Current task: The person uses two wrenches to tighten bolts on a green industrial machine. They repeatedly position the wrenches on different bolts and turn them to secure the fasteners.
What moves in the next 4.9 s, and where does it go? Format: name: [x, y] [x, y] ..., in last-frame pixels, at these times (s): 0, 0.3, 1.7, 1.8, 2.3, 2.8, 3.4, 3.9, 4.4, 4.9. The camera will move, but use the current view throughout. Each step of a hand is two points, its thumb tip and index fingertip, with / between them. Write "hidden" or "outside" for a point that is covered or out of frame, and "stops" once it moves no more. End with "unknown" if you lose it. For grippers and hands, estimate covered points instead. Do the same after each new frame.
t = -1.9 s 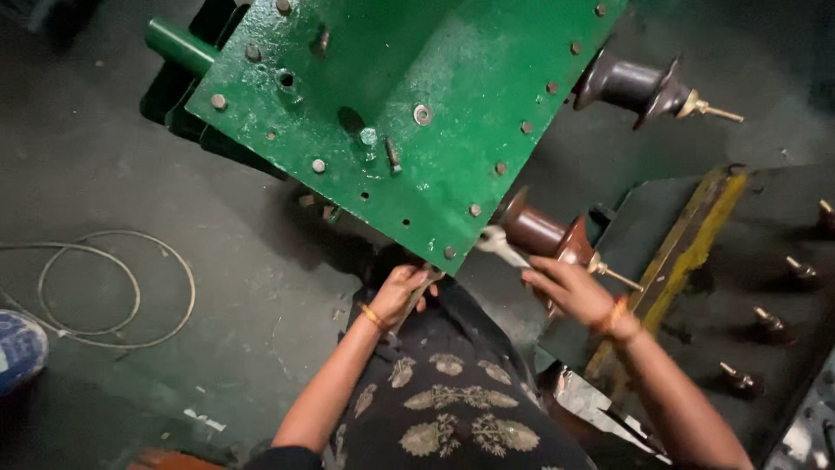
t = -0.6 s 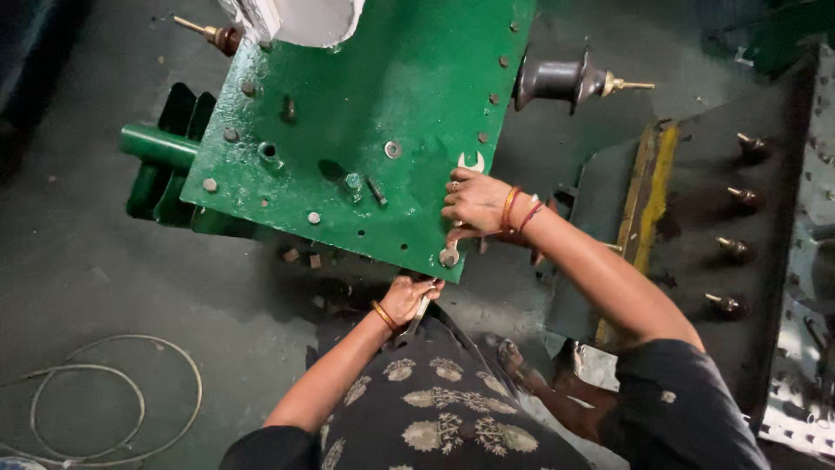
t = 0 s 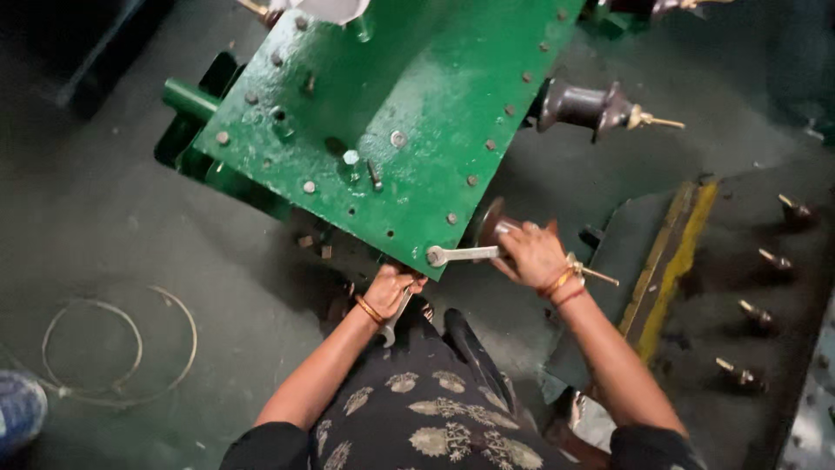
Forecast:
large silver open-end wrench: [485, 252] [474, 304] [449, 287] [449, 287] [449, 287] [433, 287] [411, 354] [496, 389] [496, 232] [452, 225]
silver open-end wrench: [398, 311] [401, 309] [359, 316] [346, 314] hidden hidden hidden [374, 313] [414, 322] [418, 320]
left hand: [420, 278]/[426, 265] [420, 277]/[426, 269] [362, 286]/[373, 264] [350, 284]/[363, 266] [354, 304]/[361, 295] [360, 314]/[363, 310] [353, 300]/[354, 299] [391, 289]/[394, 292] [438, 290]/[450, 288] [438, 295]/[454, 294]
right hand: [496, 263]/[507, 247] [484, 337]/[473, 311] [444, 383]/[446, 378] [426, 371]/[424, 370] [426, 294]/[429, 290] [424, 284]/[424, 278] [404, 350]/[415, 344] [476, 382]/[475, 375] [471, 263]/[477, 257] [448, 250]/[453, 252]

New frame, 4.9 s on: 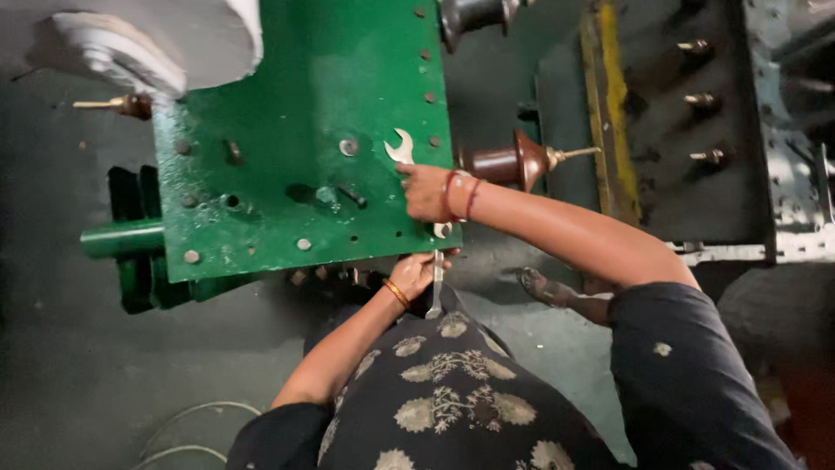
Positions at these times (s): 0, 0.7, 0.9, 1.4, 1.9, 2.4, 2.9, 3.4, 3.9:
large silver open-end wrench: [420, 184] [489, 243] [453, 278] [382, 220] [485, 200] [424, 273] [432, 182] [473, 262] hidden
silver open-end wrench: [437, 282] [426, 283] [424, 286] [408, 290] [413, 274] [415, 276] [422, 286] [415, 281] [421, 289]
left hand: [441, 250]/[453, 241] [434, 243]/[434, 229] [433, 248]/[437, 239] [428, 242]/[437, 237] [410, 220]/[424, 230] [404, 221]/[424, 225] [415, 223]/[434, 233] [405, 219]/[423, 224] [412, 221]/[429, 226]
right hand: [428, 208]/[433, 207] [514, 264]/[497, 247] [464, 329]/[445, 319] [345, 219]/[328, 213] [489, 172]/[507, 173] [392, 325]/[380, 321] [391, 150]/[394, 142] [493, 294]/[478, 272] [348, 245]/[333, 238]

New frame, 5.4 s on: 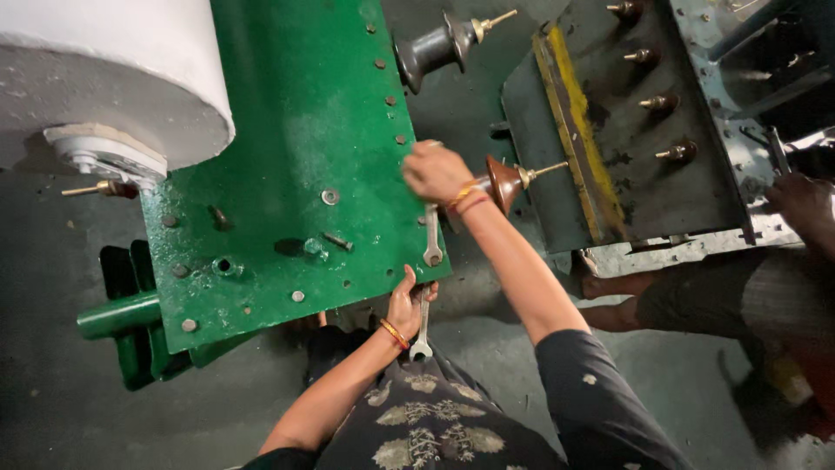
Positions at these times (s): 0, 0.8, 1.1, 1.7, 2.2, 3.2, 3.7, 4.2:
large silver open-end wrench: [432, 215] [389, 273] [433, 212] [447, 300] [376, 238] [470, 276] [445, 300] [492, 257]
left hand: [406, 262]/[427, 268] [397, 264]/[421, 260] [404, 254]/[429, 261] [394, 256]/[418, 258] [412, 262]/[435, 259] [408, 253]/[420, 265] [418, 254]/[429, 278] [414, 260]/[421, 285]
right hand: [400, 174]/[409, 173] [353, 296]/[343, 282] [413, 166]/[416, 161] [454, 341]/[463, 313] [356, 236]/[335, 221] [474, 295]/[494, 292] [438, 319]/[459, 320] [500, 266]/[504, 251]

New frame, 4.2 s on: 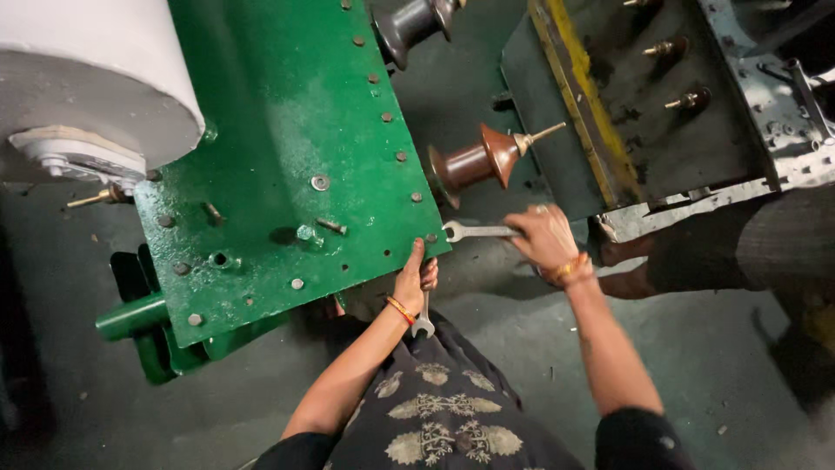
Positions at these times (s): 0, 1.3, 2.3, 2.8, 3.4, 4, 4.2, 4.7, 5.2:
large silver open-end wrench: [496, 231] [461, 206] [461, 218] [464, 222] [457, 218] [473, 251] [475, 227] [466, 238] [460, 228]
silver open-end wrench: [425, 298] [421, 295] [428, 318] [426, 313] [411, 296] [421, 307] [424, 311] [421, 315] [411, 291]
left hand: [417, 242]/[426, 266] [417, 233]/[421, 260] [422, 263]/[425, 293] [417, 258]/[425, 287] [395, 233]/[411, 245] [406, 243]/[416, 270] [411, 255]/[423, 284] [412, 261]/[423, 280] [405, 227]/[415, 245]
right hand: [505, 239]/[508, 224] [443, 214]/[467, 203] [458, 234]/[473, 212] [456, 240]/[469, 220] [449, 206]/[476, 214] [475, 254]/[499, 265] [478, 231]/[505, 219] [466, 236]/[491, 231] [456, 226]/[484, 234]

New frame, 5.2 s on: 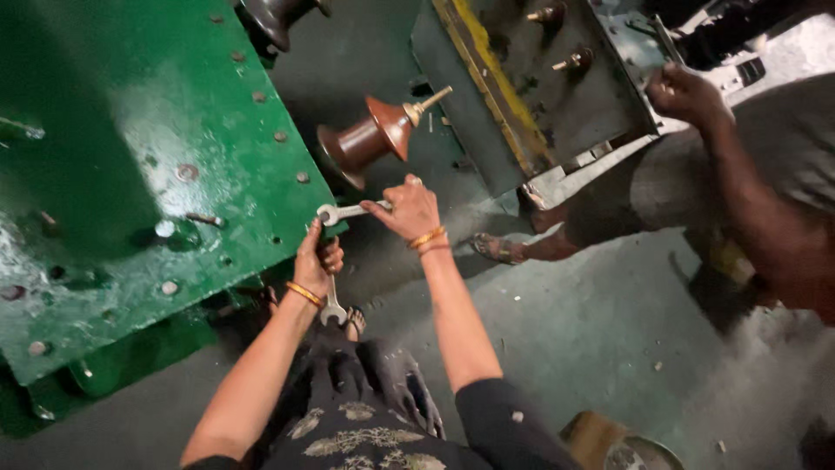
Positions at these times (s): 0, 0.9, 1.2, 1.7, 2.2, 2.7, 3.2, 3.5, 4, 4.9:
large silver open-end wrench: [365, 209] [381, 200] [390, 206] [392, 237] [390, 201] [385, 203] [384, 204] [391, 218] [400, 253] [405, 272]
silver open-end wrench: [330, 283] [354, 303] [349, 299] [349, 289] [357, 310] [349, 307] [336, 294] [347, 292] [361, 304] [370, 315]
hex-head bolt: [325, 215] [338, 226] [339, 223] [338, 216] [343, 227] [339, 226] [331, 212] [338, 214] [354, 227] [365, 240]
left hand: [314, 218]/[328, 235] [347, 240]/[351, 270] [348, 235]/[354, 253] [343, 222]/[350, 245] [355, 242]/[357, 273] [345, 237]/[351, 256] [325, 216]/[329, 248] [335, 216]/[342, 247] [359, 239]/[366, 263] [376, 257]/[382, 278]
right hand: [360, 208]/[391, 212] [385, 204]/[406, 183] [389, 191]/[409, 197] [397, 241]/[419, 253] [394, 204]/[414, 182] [386, 202]/[405, 192] [386, 187]/[407, 202] [389, 208]/[417, 221] [402, 246]/[422, 267] [402, 275]/[421, 297]

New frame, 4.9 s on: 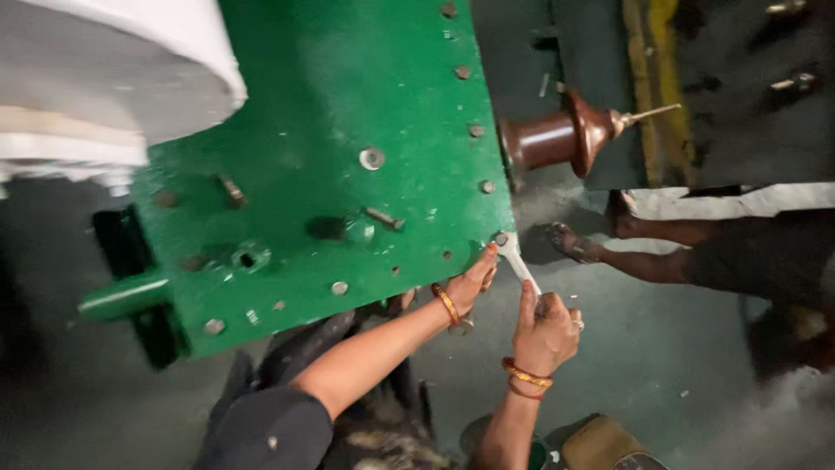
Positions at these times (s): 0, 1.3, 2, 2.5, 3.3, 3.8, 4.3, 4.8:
large silver open-end wrench: [528, 281] [430, 247] [425, 297] [385, 297] [416, 215] [422, 276] [320, 288] [342, 189]
silver open-end wrench: [471, 307] [361, 299] [380, 312] [381, 311] [372, 311] [364, 314] [364, 327] [358, 305]
hex-head bolt: [501, 239] [509, 221] [509, 221] [509, 221] [509, 221] [509, 221] [509, 221] hidden
hex-head bolt: [339, 287] [376, 237] [389, 246] [371, 235] [378, 228] [381, 231] [372, 234] [354, 227]
left hand: [493, 249]/[491, 272] [369, 258]/[385, 246] [376, 266]/[391, 263] [366, 261]/[379, 247] [370, 284]/[377, 260] [337, 250]/[372, 247] [319, 251]/[374, 257] [327, 236]/[344, 245]
right hand: [527, 284]/[538, 311] [435, 262]/[453, 244] [448, 333]/[443, 301] [427, 339]/[399, 317] [434, 217]/[435, 199] [457, 314]/[427, 292] [262, 355]/[253, 347] [304, 141]/[292, 123]

